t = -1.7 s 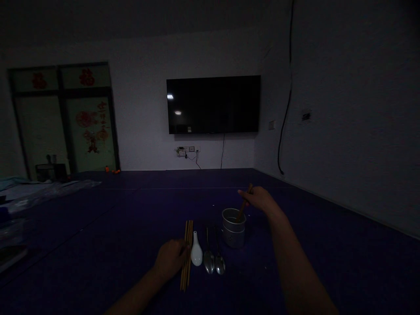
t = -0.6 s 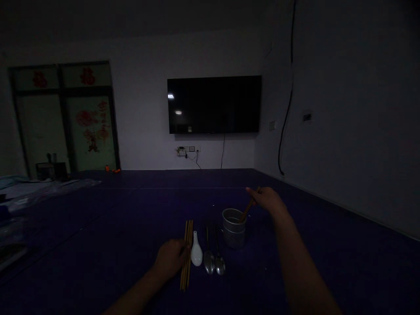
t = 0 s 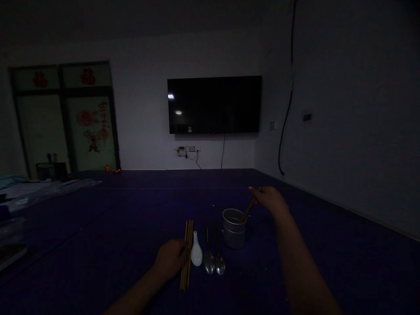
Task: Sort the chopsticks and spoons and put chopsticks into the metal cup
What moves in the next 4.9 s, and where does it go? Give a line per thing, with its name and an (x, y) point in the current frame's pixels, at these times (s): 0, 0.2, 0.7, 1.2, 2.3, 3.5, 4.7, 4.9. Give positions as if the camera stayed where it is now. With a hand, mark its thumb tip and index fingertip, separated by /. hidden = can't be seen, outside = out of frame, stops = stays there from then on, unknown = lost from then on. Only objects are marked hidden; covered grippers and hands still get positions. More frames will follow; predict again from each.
left hand: (189, 247)/(186, 257) (188, 248)/(186, 256) (184, 249)/(185, 254) (185, 250)/(186, 244) (186, 249)/(188, 246) (182, 250)/(185, 248) (184, 247)/(180, 254) (182, 247)/(179, 254)
right hand: (249, 189)/(254, 201) (251, 187)/(253, 197) (261, 172)/(263, 173) (237, 173)/(235, 177) (241, 171)/(240, 177) stops

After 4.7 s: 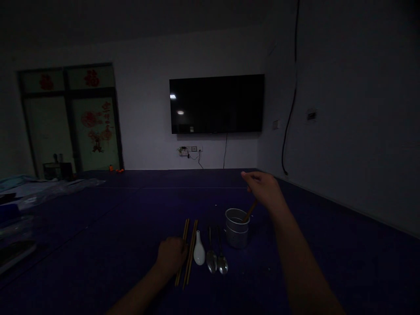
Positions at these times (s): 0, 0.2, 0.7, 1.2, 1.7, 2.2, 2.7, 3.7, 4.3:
wooden chopsticks: (182, 251) (182, 251) (181, 251) (180, 251) (180, 251) (180, 251) (182, 245) (189, 232) (191, 229)
left hand: (186, 246)/(182, 253) (184, 247)/(181, 253) (184, 245)/(181, 252) (183, 246)/(181, 252) (181, 248)/(180, 253) (181, 249)/(180, 253) (182, 242)/(182, 249) (186, 237)/(187, 243) (187, 239)/(186, 247)
right hand: (242, 172)/(240, 180) (242, 172)/(240, 180) (242, 172)/(240, 180) (241, 173)/(240, 181) (241, 173)/(240, 181) (240, 173)/(239, 182) (239, 174)/(239, 184) (203, 205)/(203, 213) (196, 213)/(195, 207)

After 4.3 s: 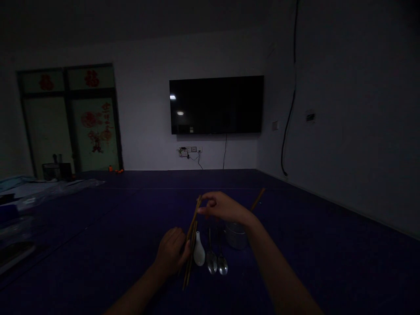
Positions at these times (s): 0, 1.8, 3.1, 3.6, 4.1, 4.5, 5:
wooden chopsticks: (191, 230) (270, 192) (255, 205) stops
left hand: (187, 239)/(186, 248) (191, 240)/(187, 254) (190, 242)/(186, 257) (190, 242)/(186, 257) (190, 243)/(186, 258) (191, 243)/(185, 258) (194, 234)/(188, 247)
right hand: (196, 213)/(195, 208) (280, 166)/(274, 178) (251, 190)/(254, 200) (249, 198)/(256, 205) (251, 199)/(257, 204) (250, 194)/(256, 199) (226, 188)/(225, 194)

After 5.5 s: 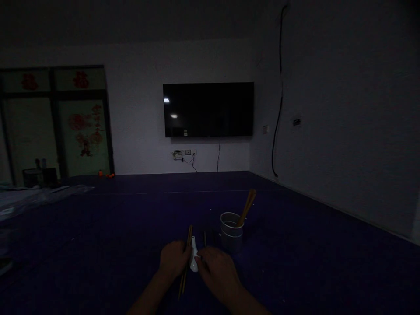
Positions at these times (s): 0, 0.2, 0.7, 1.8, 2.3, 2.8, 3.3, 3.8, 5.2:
wooden chopsticks: (186, 260) (186, 260) (187, 260) (184, 256) (181, 249) (204, 241) (229, 241) (252, 241) (248, 214)
left hand: (190, 244)/(185, 255) (190, 246)/(185, 256) (190, 249)/(186, 257) (189, 251)/(185, 256) (183, 245)/(182, 249) (200, 250)/(199, 254) (210, 263)/(206, 263) (209, 261)/(207, 254) (200, 251)/(204, 251)
right hand: (200, 257)/(198, 263) (199, 256)/(198, 261) (192, 276)/(187, 259) (194, 277)/(188, 262) (194, 276)/(189, 260) (203, 248)/(197, 249) (222, 239)/(213, 248) (233, 242)/(224, 245) (243, 215)/(244, 225)

